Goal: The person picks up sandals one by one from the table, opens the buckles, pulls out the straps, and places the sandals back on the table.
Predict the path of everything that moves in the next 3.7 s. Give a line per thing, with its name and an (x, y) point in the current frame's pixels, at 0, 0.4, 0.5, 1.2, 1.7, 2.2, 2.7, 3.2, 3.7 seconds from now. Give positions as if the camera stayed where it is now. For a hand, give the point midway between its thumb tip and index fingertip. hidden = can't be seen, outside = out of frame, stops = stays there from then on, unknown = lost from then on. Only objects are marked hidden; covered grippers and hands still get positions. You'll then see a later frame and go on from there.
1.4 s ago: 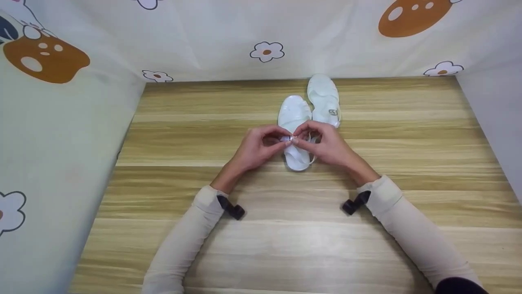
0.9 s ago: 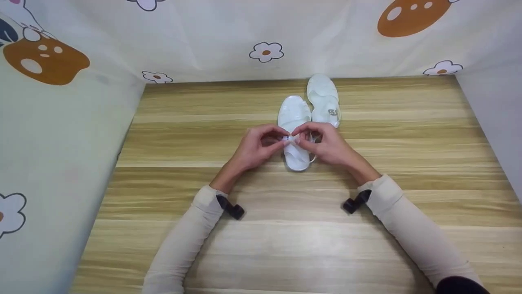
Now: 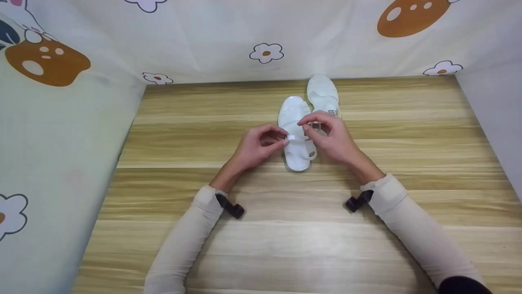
white strappy sandal: (294, 132) (295, 133) (296, 133) (296, 133) (294, 132) (292, 123) (287, 117) (288, 107) (287, 108)
left hand: (284, 141) (282, 141) (282, 140) (281, 138) (281, 139) (281, 133) (276, 122) (277, 110) (275, 112)
right hand: (298, 129) (310, 125) (313, 128) (307, 146) (301, 142) (298, 134) (290, 127) (292, 115) (290, 119)

